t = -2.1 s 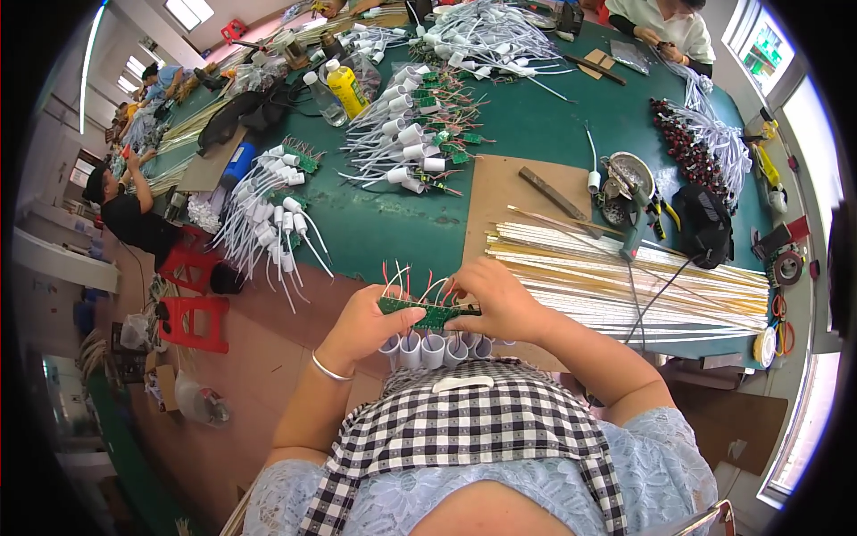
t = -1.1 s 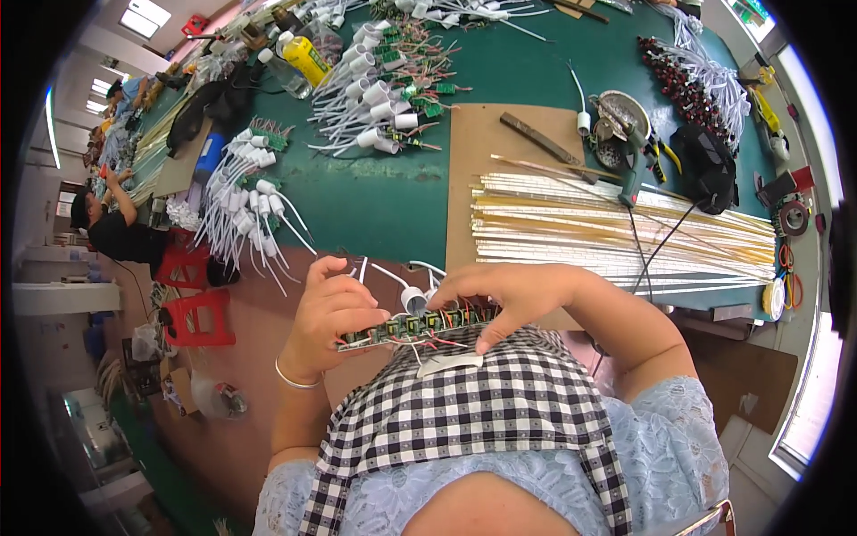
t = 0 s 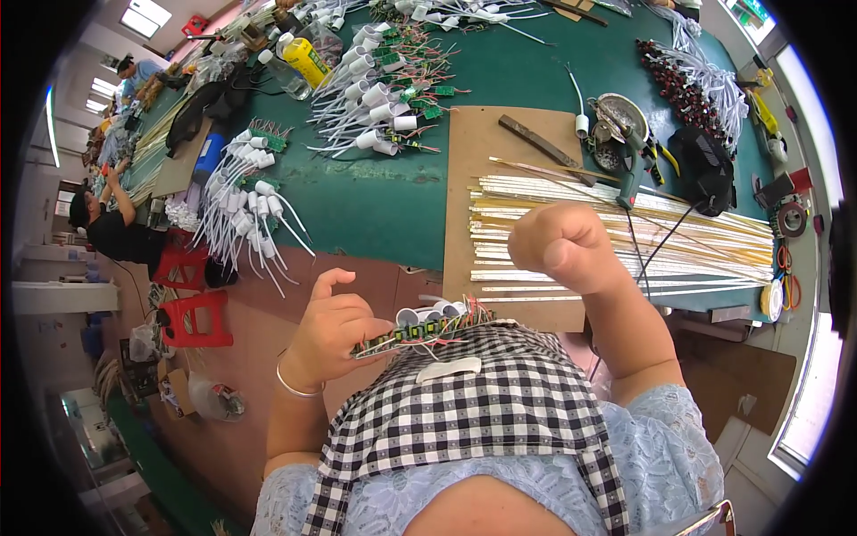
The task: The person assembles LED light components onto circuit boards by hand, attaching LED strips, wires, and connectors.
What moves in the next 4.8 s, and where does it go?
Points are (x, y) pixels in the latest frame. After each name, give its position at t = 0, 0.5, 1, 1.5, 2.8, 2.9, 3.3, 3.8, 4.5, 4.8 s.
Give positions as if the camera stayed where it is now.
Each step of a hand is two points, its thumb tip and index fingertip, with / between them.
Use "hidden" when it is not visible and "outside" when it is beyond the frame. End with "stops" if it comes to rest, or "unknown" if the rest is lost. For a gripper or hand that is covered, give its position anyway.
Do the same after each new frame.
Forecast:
green circuit board strip with white sockets and wires: (418, 331) (415, 335) (413, 339) (404, 318) (409, 311) (413, 305) (413, 302) (429, 312) stops
left hand: (394, 348)/(386, 334) (391, 342)/(385, 335) (392, 346)/(386, 336) (377, 324)/(367, 320) (369, 306)/(362, 305) (373, 295)/(367, 300) (388, 297)/(380, 297) (400, 304)/(390, 300) (398, 309)/(393, 304) (410, 308)/(402, 305)
right hand: (536, 259)/(528, 273) (450, 316)/(449, 311) (463, 320)/(459, 313) (447, 333)/(433, 285) (450, 320)/(450, 297) (452, 312)/(458, 296) (457, 292)/(445, 245) (479, 224)/(484, 223) (452, 267)/(444, 234) (441, 276)/(449, 266)

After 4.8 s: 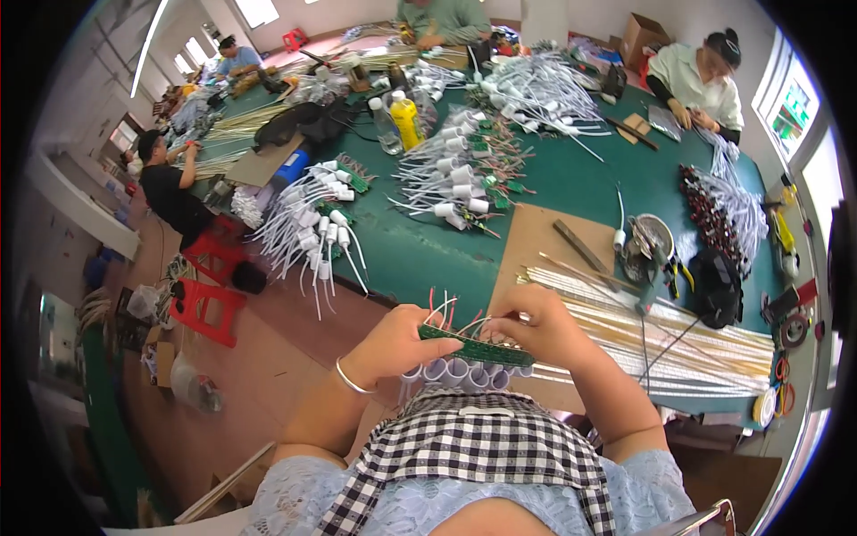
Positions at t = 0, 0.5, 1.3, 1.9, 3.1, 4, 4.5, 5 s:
green circuit board strip with white sockets and wires: (471, 351) (458, 350) (458, 339) (445, 345) (445, 345) (468, 352) (469, 340) (466, 330)
left hand: (457, 348)/(448, 347) (460, 358)/(449, 340) (402, 344)/(412, 353) (422, 346)/(424, 335) (405, 340)/(409, 323) (432, 334)/(437, 324) (436, 317)/(441, 311) (427, 313)/(434, 303)
right hand: (492, 326)/(499, 321) (461, 347)/(467, 332) (538, 360)/(517, 304) (502, 361)/(505, 342) (511, 352)/(496, 346) (503, 358)/(509, 345) (520, 333)/(510, 296) (591, 265)/(568, 246)

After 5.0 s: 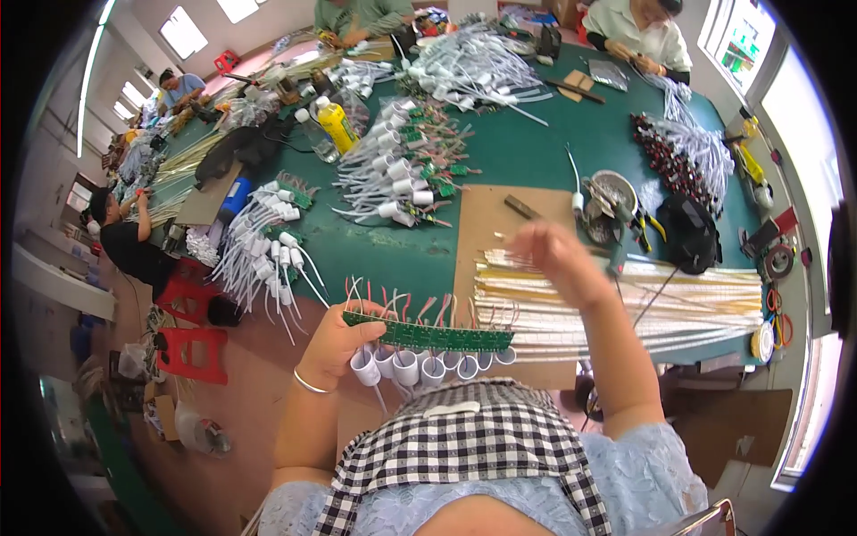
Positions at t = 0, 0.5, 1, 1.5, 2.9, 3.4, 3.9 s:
green circuit board strip with white sockets and wires: (428, 338) (456, 271) (425, 277) (440, 274) (432, 296) (433, 313) (427, 312)
left hand: (385, 329)/(392, 316) (426, 264)/(422, 261) (402, 271)/(401, 266) (424, 274)/(421, 269) (428, 292)/(430, 282) (433, 301)/(444, 289) (424, 302)/(431, 288)
right hand: (545, 247)/(519, 230) (491, 271)/(497, 265) (515, 275)/(532, 256) (455, 270)/(471, 262) (431, 295)/(430, 288) (430, 314)/(423, 305) (419, 312)/(420, 307)

